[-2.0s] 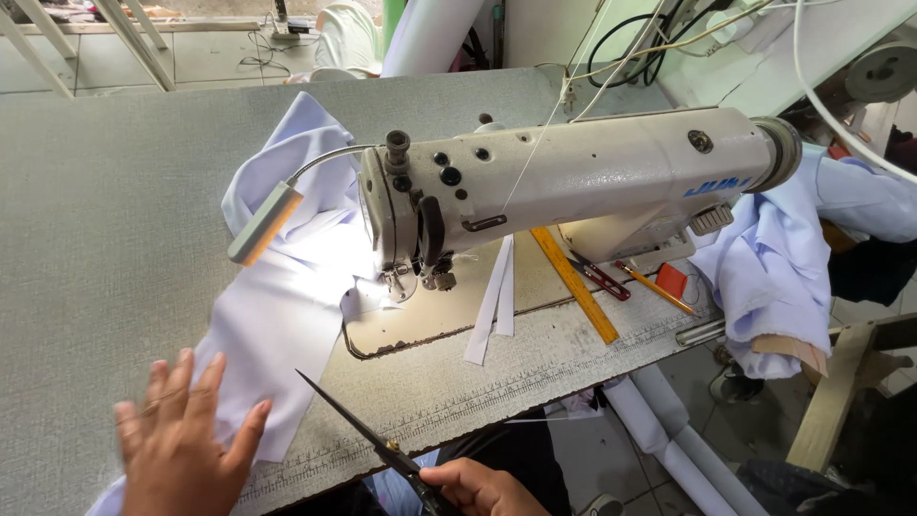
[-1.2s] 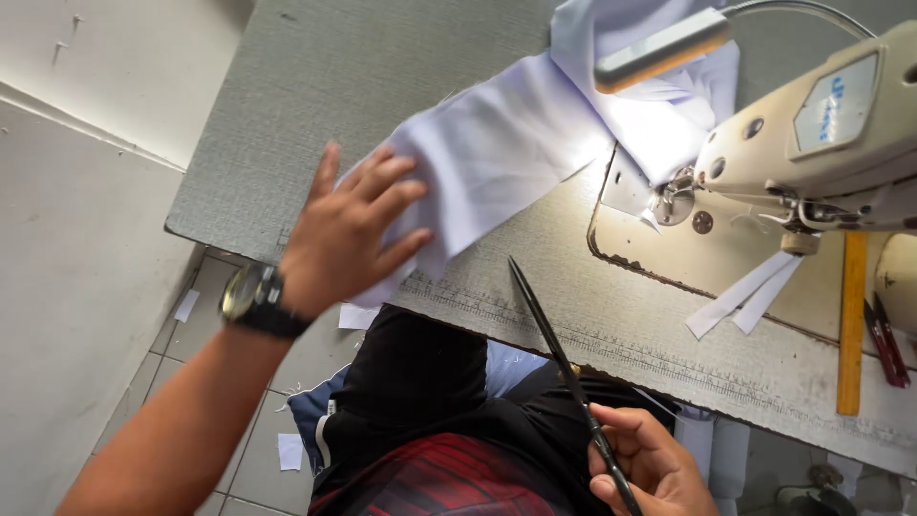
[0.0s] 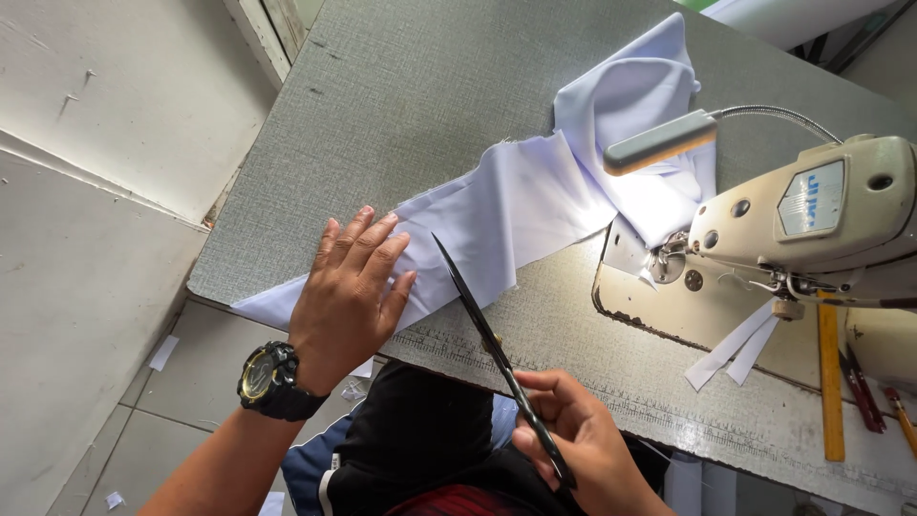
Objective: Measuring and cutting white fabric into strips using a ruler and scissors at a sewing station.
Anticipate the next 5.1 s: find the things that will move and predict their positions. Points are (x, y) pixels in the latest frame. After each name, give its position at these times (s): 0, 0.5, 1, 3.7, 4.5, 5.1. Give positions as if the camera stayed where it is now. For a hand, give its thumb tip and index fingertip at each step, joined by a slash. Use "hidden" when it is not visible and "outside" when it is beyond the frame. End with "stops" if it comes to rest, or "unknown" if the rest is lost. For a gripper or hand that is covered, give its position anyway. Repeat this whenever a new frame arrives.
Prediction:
black tailor scissors: (496, 348) (470, 299) (465, 286) hidden (632, 484) (618, 465)
large white fabric length: (566, 179) (560, 185) (571, 180) (609, 149) stops
rectangular white fabric piece: hidden hidden hidden (562, 326) (563, 338) (573, 347)
left hand: (412, 276)/(406, 240) (411, 279)/(404, 238) (408, 284)/(403, 256) (598, 378)/(606, 356) (598, 378)/(616, 359) (611, 388)/(623, 376)
right hand: (514, 437)/(511, 388) (488, 386)/(489, 342) (484, 359)/(484, 323) unknown

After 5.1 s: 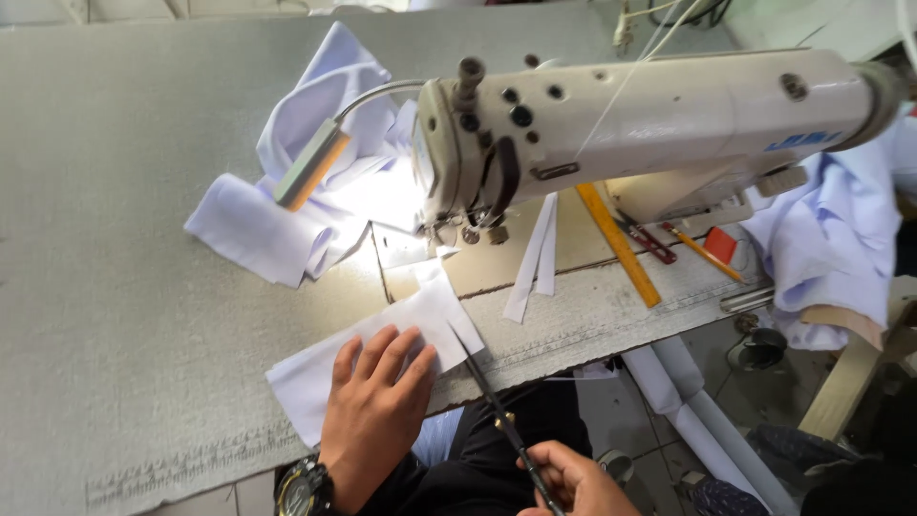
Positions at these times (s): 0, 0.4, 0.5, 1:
black tailor scissors: (503, 417) (496, 413) (494, 411) (485, 406)

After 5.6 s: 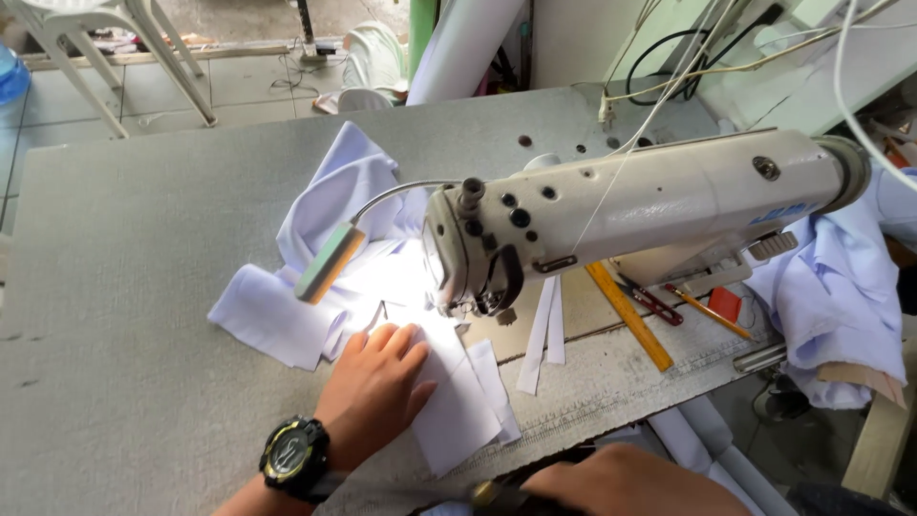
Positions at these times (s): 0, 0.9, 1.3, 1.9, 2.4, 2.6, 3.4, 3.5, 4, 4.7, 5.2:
black tailor scissors: (494, 496) (601, 442) (573, 465) (592, 446) (555, 475) (554, 485) (569, 477) (577, 476) (594, 476) outside (553, 504)
rectangular white fabric piece: (444, 394) (455, 386) (467, 413) (467, 413) (464, 412) (462, 410) (457, 402) (456, 402) (460, 406) (457, 403) (454, 413)
short white fabric strip: (491, 387) (491, 387) (521, 385) (553, 359) stops
left hand: (433, 390)/(416, 368) (452, 392)/(425, 376) (470, 429)/(459, 401) (436, 369)/(421, 372) (432, 363)/(430, 342) (429, 361)/(427, 338) (414, 354)/(419, 333) (411, 353)/(417, 333) (440, 394)/(435, 388) (451, 438)/(455, 411) (452, 446)/(456, 419)
right hand: outside/(518, 500) outside/(615, 486) outside/(590, 504) outside/(604, 489) outside/(579, 514) outside outside outside outside outside outside

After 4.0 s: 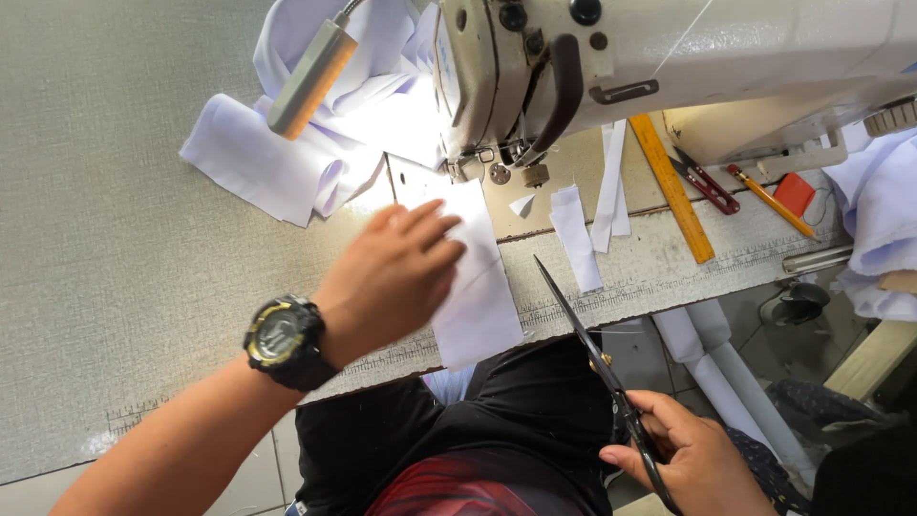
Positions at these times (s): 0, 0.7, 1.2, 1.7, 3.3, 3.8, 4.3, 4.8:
black tailor scissors: (599, 361) (564, 403) (552, 381) (545, 369) hidden (556, 389) (555, 391) (545, 376)
rectangular white fabric piece: (467, 280) (464, 276) (460, 286) (460, 295) (453, 265) (460, 272) (460, 279) (464, 287)
left hand: (446, 265)/(440, 258) (454, 312)/(461, 285) (455, 319)/(461, 293) (457, 331)/(464, 305) (443, 321)/(415, 258) (454, 344)/(422, 264) (456, 349)/(424, 269) (457, 360)/(430, 277)
right hand: (607, 456)/(615, 403) (584, 495)/(571, 448) (546, 470)/(553, 429) (538, 454)/(544, 422) unknown

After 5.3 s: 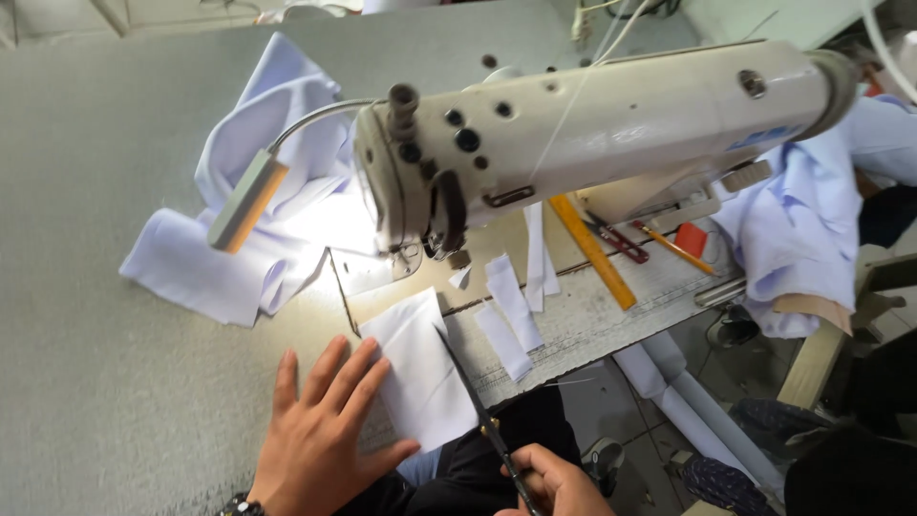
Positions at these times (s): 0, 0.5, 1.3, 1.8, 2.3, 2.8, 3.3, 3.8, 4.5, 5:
black tailor scissors: (489, 426) (483, 422) (470, 402) (482, 403) (555, 363) (491, 335) (485, 262) stops
rectangular white fabric piece: (420, 370) (417, 370) (420, 392) (383, 401) (369, 394) (351, 389) (384, 343) (465, 341) (486, 336) (684, 283)
left hand: (414, 446)/(384, 363) (414, 445)/(384, 364) (418, 451)/(390, 388) (373, 394)/(356, 397) (362, 389)/(325, 342) (330, 382)/(324, 374) (377, 363)/(394, 335) (470, 335)/(484, 315) (477, 332)/(477, 349) (479, 377)/(489, 371)
right hand: (492, 502)/(496, 476) (484, 498)/(488, 469) (469, 475)/(472, 455) (491, 473)/(485, 439) (560, 449)/(557, 362) (476, 411)/(493, 329) (473, 321)/(471, 282) (513, 314)/(515, 314) (514, 308)/(512, 313) (714, 260)/(713, 254)

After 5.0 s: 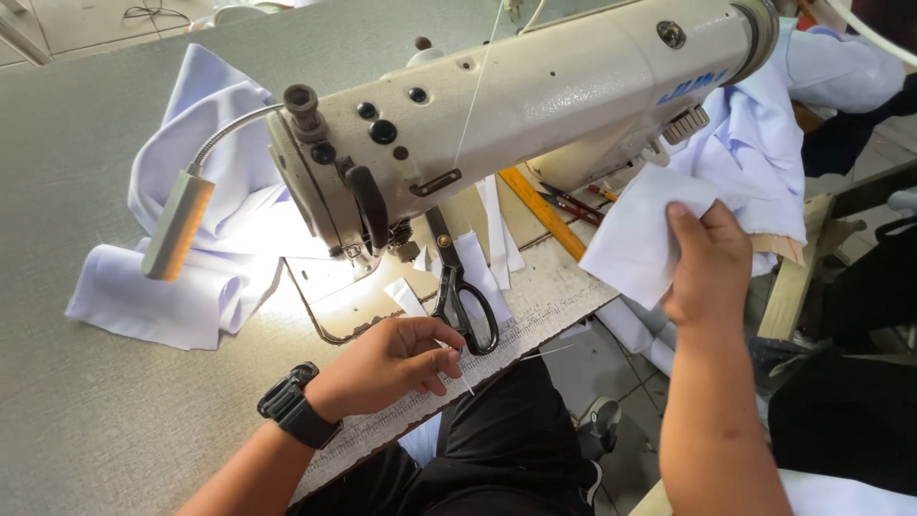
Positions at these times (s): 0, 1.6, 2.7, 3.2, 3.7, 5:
rectangular white fabric piece: (645, 236) (615, 246) stops
long narrow white fabric strip: (496, 232) (496, 232) (510, 216) (505, 218) (544, 205) (489, 387)
left hand: (454, 356)/(465, 349) (467, 363)/(459, 312) unknown
right hand: (665, 209)/(664, 204) (500, 253)/(517, 236) (505, 253)/(519, 236) (511, 247)/(520, 245) (554, 236)/(552, 241) (498, 371)/(488, 351)

